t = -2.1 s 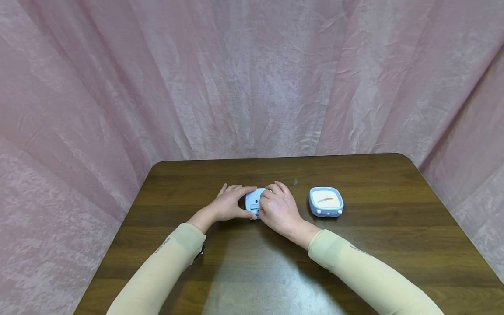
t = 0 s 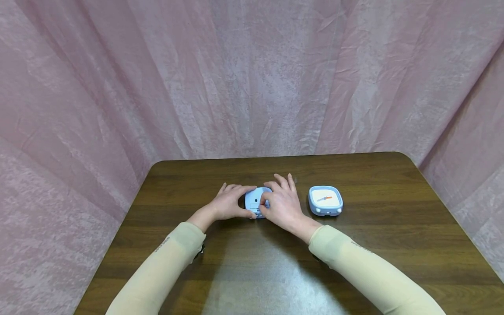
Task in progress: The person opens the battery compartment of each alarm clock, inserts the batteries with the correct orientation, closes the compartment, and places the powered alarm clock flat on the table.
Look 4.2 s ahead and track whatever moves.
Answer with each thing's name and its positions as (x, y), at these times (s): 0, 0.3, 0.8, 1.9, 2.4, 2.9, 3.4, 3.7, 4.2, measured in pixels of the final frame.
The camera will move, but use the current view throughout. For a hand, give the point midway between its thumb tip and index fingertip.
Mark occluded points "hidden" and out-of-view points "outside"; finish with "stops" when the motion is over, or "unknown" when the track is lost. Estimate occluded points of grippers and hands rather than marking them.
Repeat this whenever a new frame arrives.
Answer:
right hand: (260, 207) (259, 207) (260, 199) (261, 200) (261, 199) (261, 198) (261, 198) (262, 196) (263, 190)

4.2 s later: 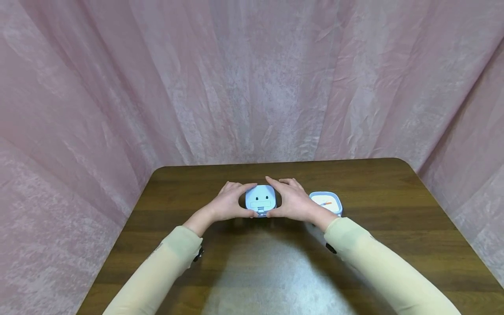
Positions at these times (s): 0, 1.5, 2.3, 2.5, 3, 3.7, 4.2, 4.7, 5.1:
light blue alarm clock: (261, 200) (265, 196) (266, 190) (266, 189) (264, 188) stops
light blue battery cover: (261, 206) (265, 201) (267, 195) stops
left hand: (254, 199) (251, 193) (247, 188) (249, 189) (251, 188) stops
right hand: (263, 195) (268, 195) (269, 191) (269, 190) (268, 189) (266, 188) (265, 188) (265, 189) (268, 184)

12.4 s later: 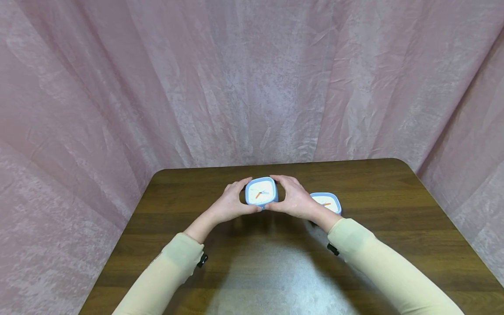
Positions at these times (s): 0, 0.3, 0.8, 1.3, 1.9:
light blue alarm clock: (261, 192) (262, 194) (264, 201) (266, 205) hidden
left hand: (254, 192) (254, 193) (257, 200) (259, 205) unknown
right hand: (266, 190) (267, 191) (268, 199) (270, 204) unknown

